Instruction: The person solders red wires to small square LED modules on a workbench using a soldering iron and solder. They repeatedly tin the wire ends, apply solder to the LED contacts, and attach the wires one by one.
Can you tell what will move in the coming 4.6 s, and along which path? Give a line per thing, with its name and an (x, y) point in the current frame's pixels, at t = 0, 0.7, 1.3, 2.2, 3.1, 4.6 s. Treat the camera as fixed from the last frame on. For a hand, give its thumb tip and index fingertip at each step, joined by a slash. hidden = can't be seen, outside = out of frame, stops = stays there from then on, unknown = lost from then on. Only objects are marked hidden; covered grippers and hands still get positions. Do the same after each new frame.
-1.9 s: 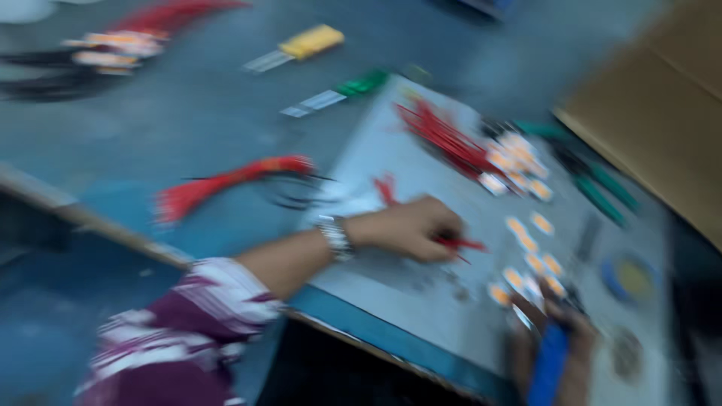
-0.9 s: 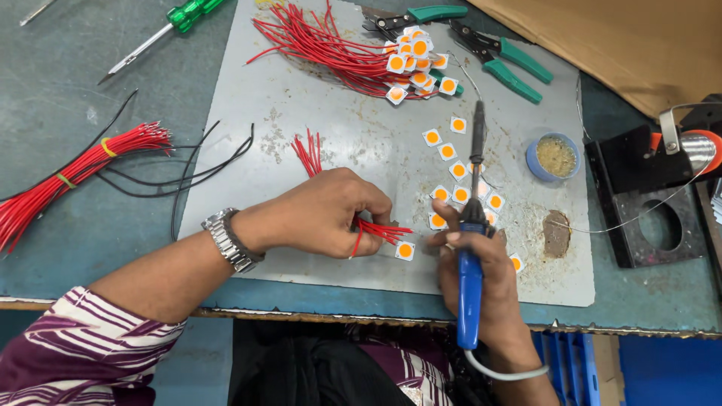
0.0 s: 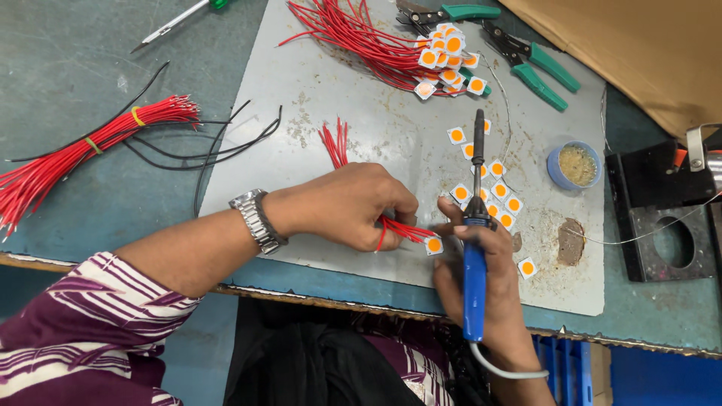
blue soldering iron: (475, 237) (471, 239) (652, 318) (573, 370) (600, 377) (478, 298)
small bunch of red wires: (361, 205) (350, 215) (389, 198) (346, 235) (354, 245) (262, 176)
square white and orange LED module: (433, 245) (423, 247) (430, 250) (430, 250) (430, 250) (376, 142)
left hand: (394, 242)/(400, 227) (391, 266)/(402, 243) (425, 255)/(446, 231) (380, 290)/(409, 269) (395, 302)/(413, 286) (327, 200)/(324, 179)
right hand: (439, 262)/(462, 231) (426, 266)/(457, 227) (706, 349)/(679, 316) (548, 352)/(549, 337) (571, 360)/(571, 345) (427, 305)/(465, 277)

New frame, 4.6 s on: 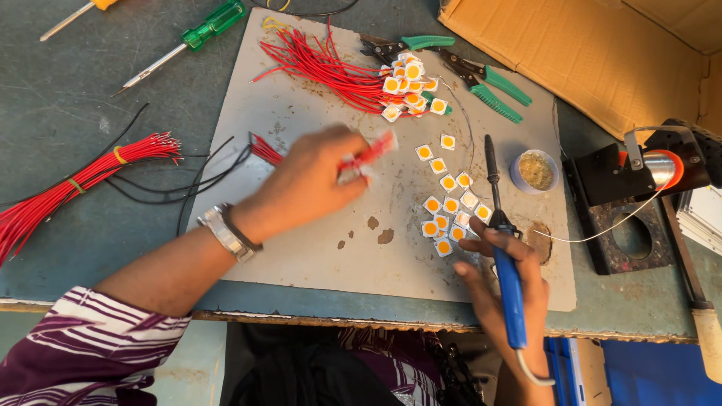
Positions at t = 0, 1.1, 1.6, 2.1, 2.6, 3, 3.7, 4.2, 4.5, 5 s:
blue soldering iron: (504, 248) hidden (472, 248) (385, 235) (376, 242) (542, 300) (443, 320) (437, 309) (437, 308) (456, 310)
small bunch of red wires: (316, 167) (314, 148) (333, 213) (260, 218) (256, 227) (255, 226) (248, 219) (245, 219) stops
square white and orange LED module: (387, 142) hidden (345, 133) stops
left hand: (371, 182)/(366, 165) (360, 161)/(370, 148) (369, 262)/(375, 246) (310, 257)/(311, 246) (309, 272)/(308, 258) (305, 273)/(321, 256) (295, 269)/(313, 252) (292, 271)/(309, 249) (291, 272)/(306, 251) (290, 278)/(306, 254)

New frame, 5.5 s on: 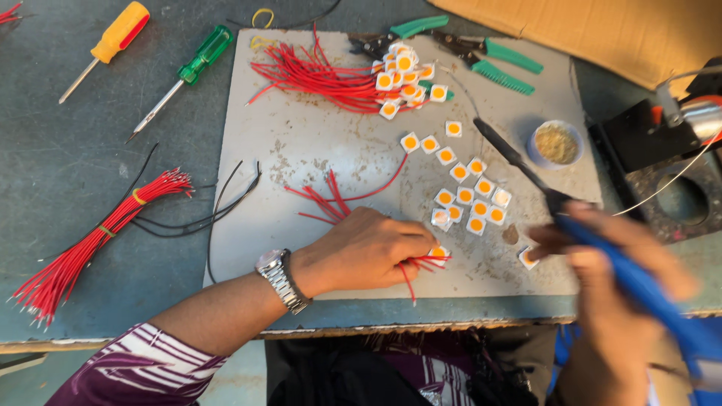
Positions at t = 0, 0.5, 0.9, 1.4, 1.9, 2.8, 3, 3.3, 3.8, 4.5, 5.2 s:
blue soldering iron: (581, 229) (461, 210) (459, 197) (465, 192) (464, 213) (461, 221) (463, 223) (521, 226) (596, 285) (541, 272) (545, 278)
small bunch of red wires: (367, 237) (305, 158) (338, 173) (348, 189) (356, 209) (360, 221) stops
square white and orange LED module: (438, 255) (373, 109) (380, 117) stops
square white and orange LED module: hidden (426, 232) (430, 222) (433, 219) (425, 236) stops
left hand: (413, 275)/(428, 255) (357, 132)/(351, 132) (395, 170)/(396, 165) (396, 220)/(396, 208) (396, 238)/(391, 228) (397, 250)/(393, 237) (397, 251)/(391, 237) (397, 250)/(395, 235) (396, 250)/(406, 237) (397, 257)/(393, 240) (395, 260)/(394, 242)
right hand: (576, 254)/(579, 226) (440, 236)/(450, 215) (432, 234)/(448, 205) (431, 231)/(458, 194) (430, 243)/(453, 215) (430, 254)/(448, 225) (434, 257)/(449, 230) (505, 249)/(521, 216) (617, 277)/(614, 277) (522, 270)/(531, 259) (523, 276)/(533, 264)

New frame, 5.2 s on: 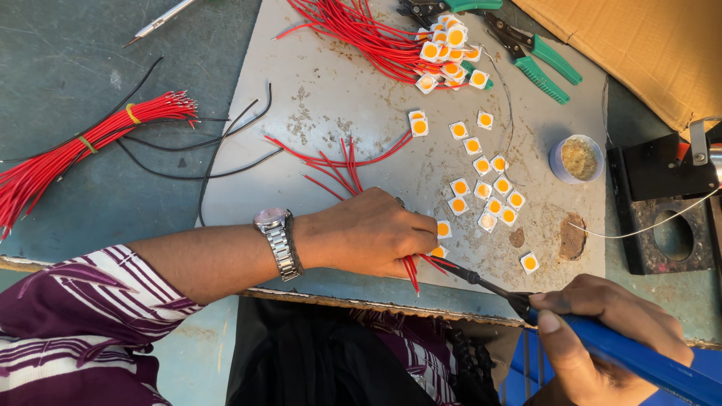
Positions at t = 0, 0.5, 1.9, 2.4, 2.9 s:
small bunch of red wires: (379, 223) (378, 223) (358, 109) (352, 90) (375, 160)
square white and orange LED module: (438, 253) (438, 253) (425, 111) (419, 102) hidden
left hand: (412, 269)/(413, 251) (415, 272)/(410, 250) (408, 126)/(409, 94) (416, 87)/(424, 68) (427, 193)/(430, 178)
right hand: (548, 317)/(559, 306) (545, 309)/(552, 296) (412, 170)/(423, 146) unknown

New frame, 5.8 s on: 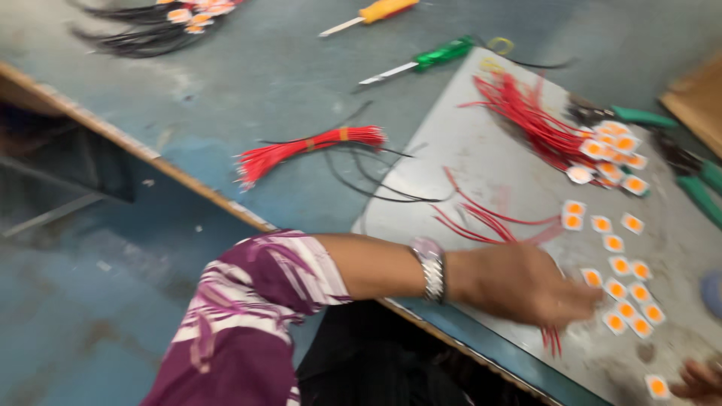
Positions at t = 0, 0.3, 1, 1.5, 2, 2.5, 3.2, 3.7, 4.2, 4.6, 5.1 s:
blue soldering iron: hidden (697, 393) outside outside outside outside outside (711, 358) (639, 316) (619, 311) (612, 303)
small bunch of red wires: (525, 271) (495, 265) (482, 257) (490, 263) (496, 269) (499, 272) (501, 274) (504, 260) (484, 203) (496, 202) (485, 237)
square white and orange LED module: hidden (572, 306) (580, 304) (580, 304) (580, 304) (580, 304) (580, 304) (588, 299) (580, 290) (574, 282) (568, 273)
square white and orange LED module: (615, 323) (615, 323) (615, 323) (615, 323) (615, 323) (615, 323) (615, 323) (615, 323) (618, 290) (600, 300) (569, 298)
left hand: (561, 317)/(570, 310) (529, 307)/(542, 297) (511, 305)/(528, 296) (513, 307)/(536, 299) (526, 305)/(531, 299) (528, 307)/(532, 300) (530, 308)/(533, 303) (537, 294)/(549, 285) (548, 220)/(552, 211) (554, 219)/(562, 212) (527, 274)/(539, 262)

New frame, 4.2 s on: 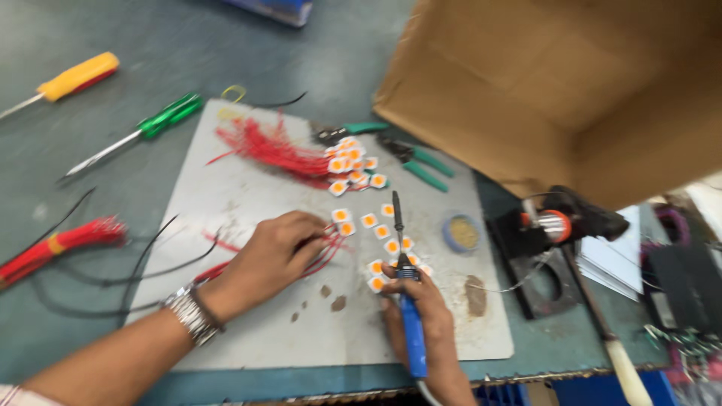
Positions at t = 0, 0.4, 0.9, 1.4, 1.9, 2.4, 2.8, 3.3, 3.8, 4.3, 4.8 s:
blue soldering iron: (407, 288) (394, 291) (389, 287) (389, 290) (389, 292) (388, 291) (398, 295) (391, 300) (379, 308) (473, 335) (455, 357)
small bunch of red wires: (265, 254) (265, 253) (278, 284) (279, 291) (278, 292) (279, 304) (276, 311) (271, 312) (279, 322) stops
square white and orange LED module: (349, 300) (345, 295) (339, 289) (335, 294) (336, 310) (333, 315) (330, 321) (330, 276) stops
square white and orange LED module: (377, 283) (369, 298) (353, 306) (351, 307) (352, 310) (348, 309) (361, 309) (354, 317) (342, 327) stops
left hand: (322, 244)/(324, 235) (318, 246)/(322, 237) (324, 299)/(330, 282) (321, 312)/(330, 297) (322, 304)/(335, 295) (322, 325)/(328, 313) (313, 325)/(324, 320) (316, 335)/(318, 327) (319, 346)/(321, 335) (322, 342)/(333, 329) (322, 344)/(327, 334)
right hand: (385, 300)/(392, 284) (364, 311)/(383, 284) (358, 314)/(376, 285) (358, 315)/(376, 290) (358, 318)/(378, 289) (355, 318)/(376, 292) (365, 320)/(389, 293) (359, 329)/(382, 299) (349, 339)/(369, 309) (468, 360)/(483, 322) (450, 347)/(451, 347)

